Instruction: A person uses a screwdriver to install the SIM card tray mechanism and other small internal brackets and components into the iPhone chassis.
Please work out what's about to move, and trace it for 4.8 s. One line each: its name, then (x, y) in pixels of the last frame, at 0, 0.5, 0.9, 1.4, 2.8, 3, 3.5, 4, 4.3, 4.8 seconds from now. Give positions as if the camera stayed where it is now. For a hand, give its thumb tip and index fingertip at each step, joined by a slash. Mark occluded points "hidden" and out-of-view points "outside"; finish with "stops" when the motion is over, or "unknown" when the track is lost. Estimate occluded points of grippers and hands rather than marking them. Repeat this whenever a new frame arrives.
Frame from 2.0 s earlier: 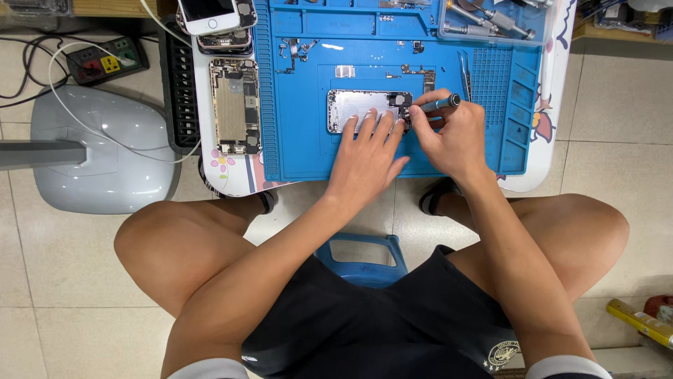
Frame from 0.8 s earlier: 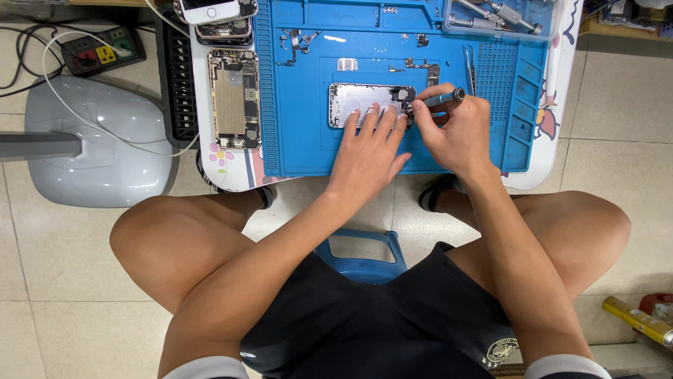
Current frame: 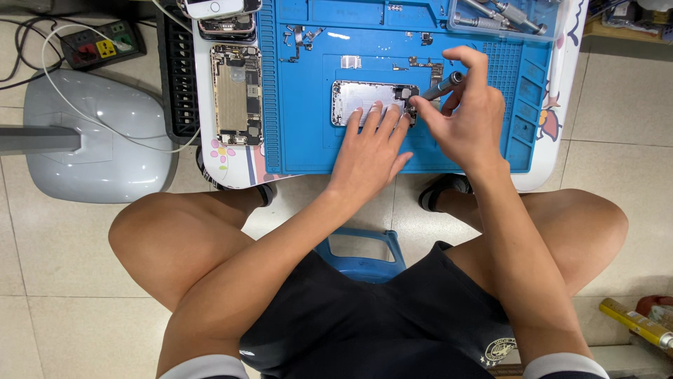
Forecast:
right hand: (416, 100)/(447, 57) (430, 86)/(423, 80) (436, 91)/(428, 83) (432, 89)/(426, 73) (416, 94)/(422, 88) (423, 93)/(421, 86) (425, 90)/(421, 86) (418, 82)/(428, 89) (418, 87)/(417, 86) (419, 82)/(429, 91)

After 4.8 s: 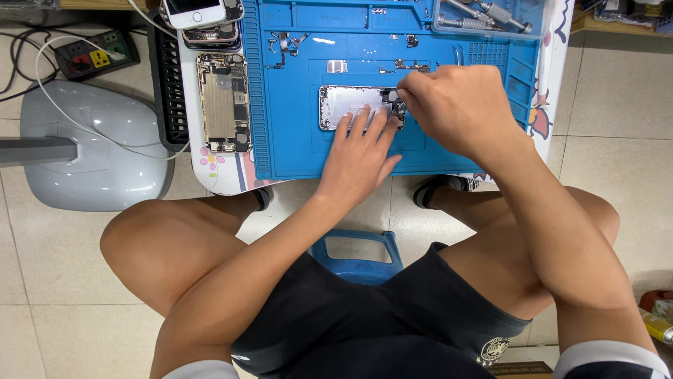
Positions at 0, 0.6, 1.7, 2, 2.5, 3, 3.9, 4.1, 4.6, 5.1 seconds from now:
right hand: (405, 84)/(415, 92) (409, 94)/(404, 88) (406, 92)/(403, 88) (413, 94)/(404, 80) (407, 90)/(405, 86) (409, 95)/(409, 93) (406, 90)/(406, 86) (407, 83)/(418, 87) (413, 89)/(414, 87) (417, 83)/(413, 81)

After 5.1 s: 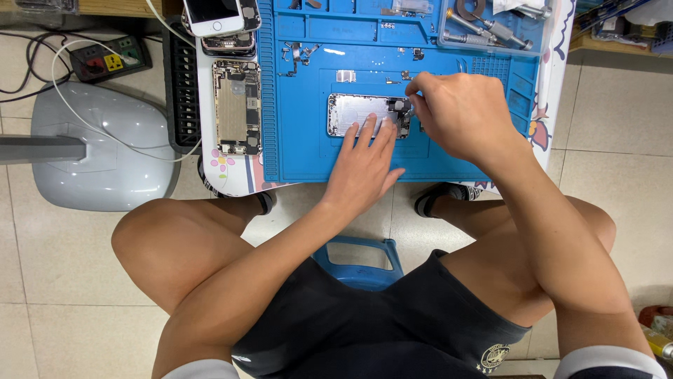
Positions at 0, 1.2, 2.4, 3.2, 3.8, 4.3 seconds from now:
blue precision screwdriver: hidden (486, 109) (498, 113) (422, 138) (431, 134) (478, 120)
left hand: (405, 171)/(393, 130) (408, 170)/(396, 125) (384, 150)/(385, 136) (327, 148)/(327, 149) (328, 144)/(330, 145) (391, 139)/(395, 137)
right hand: (423, 94)/(419, 91) (489, 93)/(491, 82) (499, 103)/(485, 109) (406, 132)/(405, 129) (414, 128)/(410, 126) (456, 117)/(453, 115)

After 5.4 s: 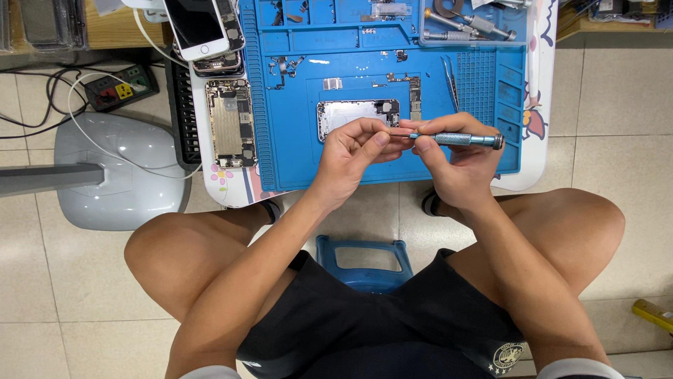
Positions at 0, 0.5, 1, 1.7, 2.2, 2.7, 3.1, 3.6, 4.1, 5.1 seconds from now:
blue precision screwdriver: (447, 138) (446, 136) (449, 133) (429, 131) (419, 133) (414, 132) (412, 133) (411, 133) (409, 131) (406, 126)
left hand: (389, 134)/(393, 132) (389, 134)/(394, 131) (387, 131)/(394, 129) (372, 140)/(386, 130) stops
right hand: (414, 135)/(421, 131) (414, 134)/(420, 129) (420, 132)/(424, 126) (405, 127)/(406, 130) (397, 129)/(399, 133) (396, 130)/(396, 132) (393, 131)/(396, 131) (391, 134)/(394, 132) (391, 132)/(392, 129) (401, 121)/(395, 119)

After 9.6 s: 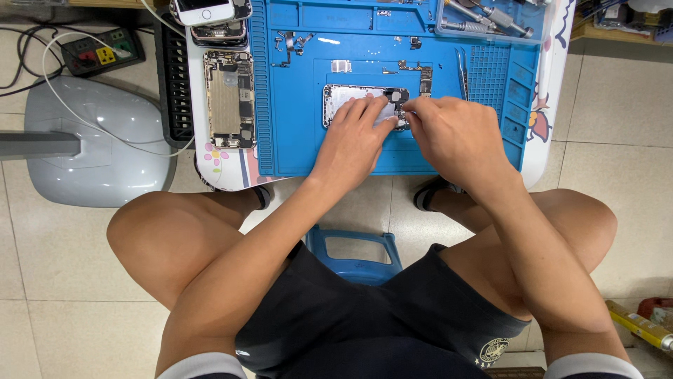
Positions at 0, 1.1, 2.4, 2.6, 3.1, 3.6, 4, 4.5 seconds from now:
blue precision screwdriver: hidden hidden hidden hidden (437, 126) (484, 117) (489, 114) (526, 82)
right hand: (414, 114)/(414, 111) (413, 118)/(417, 120) (410, 115)/(410, 114) (413, 116)/(417, 122) (420, 120)/(421, 108) (478, 104)/(478, 95) (485, 104)/(486, 93) (525, 81)/(532, 61)

